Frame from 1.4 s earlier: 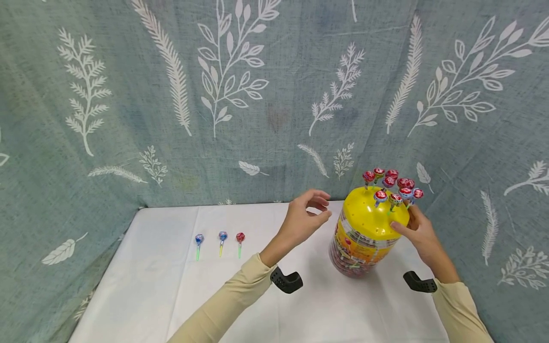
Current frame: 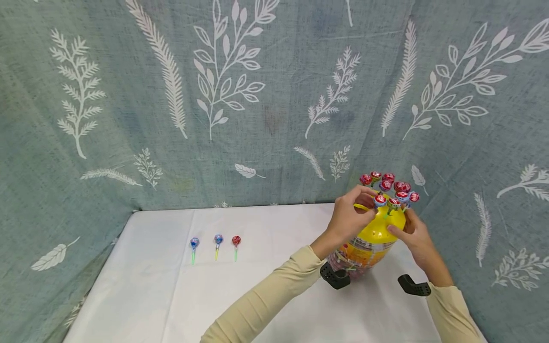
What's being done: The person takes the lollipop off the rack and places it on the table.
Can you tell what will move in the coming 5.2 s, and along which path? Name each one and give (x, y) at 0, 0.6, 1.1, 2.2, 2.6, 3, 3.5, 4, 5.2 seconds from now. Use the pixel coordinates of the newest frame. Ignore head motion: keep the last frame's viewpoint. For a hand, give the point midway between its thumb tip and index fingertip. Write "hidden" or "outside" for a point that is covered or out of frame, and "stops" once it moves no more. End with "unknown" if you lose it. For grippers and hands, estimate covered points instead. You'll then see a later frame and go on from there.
blue and red lollipop with yellow stick: (380, 201) (370, 189) (346, 191) (296, 203) (282, 208) (271, 214) (259, 220) (254, 228) (250, 239)
left hand: (365, 202) (358, 192) (334, 194) (286, 204) (273, 210) (262, 215) (251, 221) (245, 229) (239, 239)

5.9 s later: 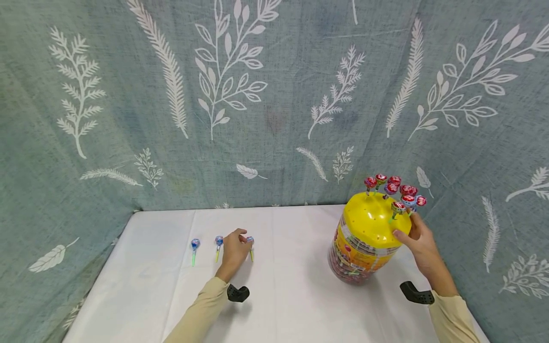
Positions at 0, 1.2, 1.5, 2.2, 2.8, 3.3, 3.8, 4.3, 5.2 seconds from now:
green lollipop with green stick: (398, 207) (398, 207) (398, 207) (398, 207) (398, 207) (398, 207) (401, 206) (385, 198) (330, 202)
left hand: (239, 235) (269, 218) (285, 215) (328, 208) (361, 209) (382, 208) (387, 207) (375, 198) (320, 203)

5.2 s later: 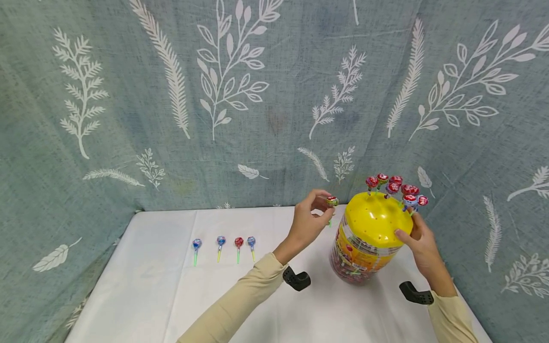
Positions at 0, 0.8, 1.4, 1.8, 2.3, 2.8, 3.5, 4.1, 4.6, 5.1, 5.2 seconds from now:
green lollipop with green stick: (332, 202) (297, 215) (278, 227) (270, 231) (267, 237) stops
left hand: (322, 202) (289, 214) (269, 226) (261, 230) (257, 236) (258, 239) (257, 235) (282, 214) (317, 194) (338, 185) (344, 183)

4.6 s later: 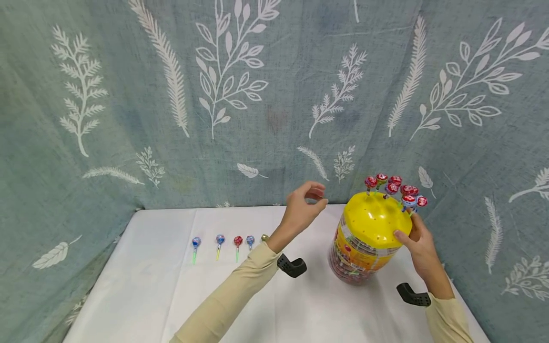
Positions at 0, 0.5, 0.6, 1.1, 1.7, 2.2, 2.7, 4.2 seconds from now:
dark red lollipop with yellow stick: (371, 182) (371, 182) (371, 182) (371, 182) (371, 180) (358, 173) (336, 189) (284, 226)
left hand: (316, 194) (336, 185) (342, 183) (363, 186) (361, 182) (349, 175) (327, 190) (276, 226)

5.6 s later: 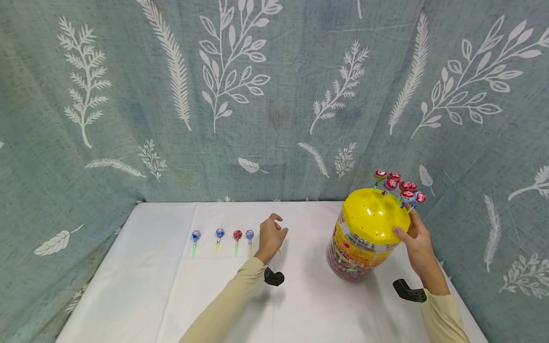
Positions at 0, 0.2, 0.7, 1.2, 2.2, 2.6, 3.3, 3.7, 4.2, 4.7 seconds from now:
purple lollipop with yellow stick: (390, 185) (390, 185) (390, 185) (390, 185) (390, 185) (392, 183) (375, 172) (350, 178) (325, 190) (296, 204)
left hand: (275, 224) (279, 219) (290, 210) (312, 197) (375, 185) (378, 186) (363, 174) (341, 180) (315, 191) (287, 206)

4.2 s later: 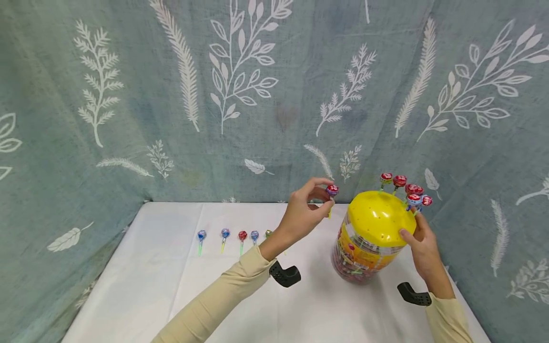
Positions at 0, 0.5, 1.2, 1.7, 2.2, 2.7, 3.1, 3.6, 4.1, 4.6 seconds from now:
purple lollipop with yellow stick: (332, 191) (303, 205) (273, 228) (247, 240) (226, 249) (213, 260) (199, 267) (192, 276) (194, 274) hidden
left hand: (322, 192) (294, 207) (263, 229) (239, 242) (218, 251) (206, 261) (192, 266) (184, 276) (184, 270) (200, 258)

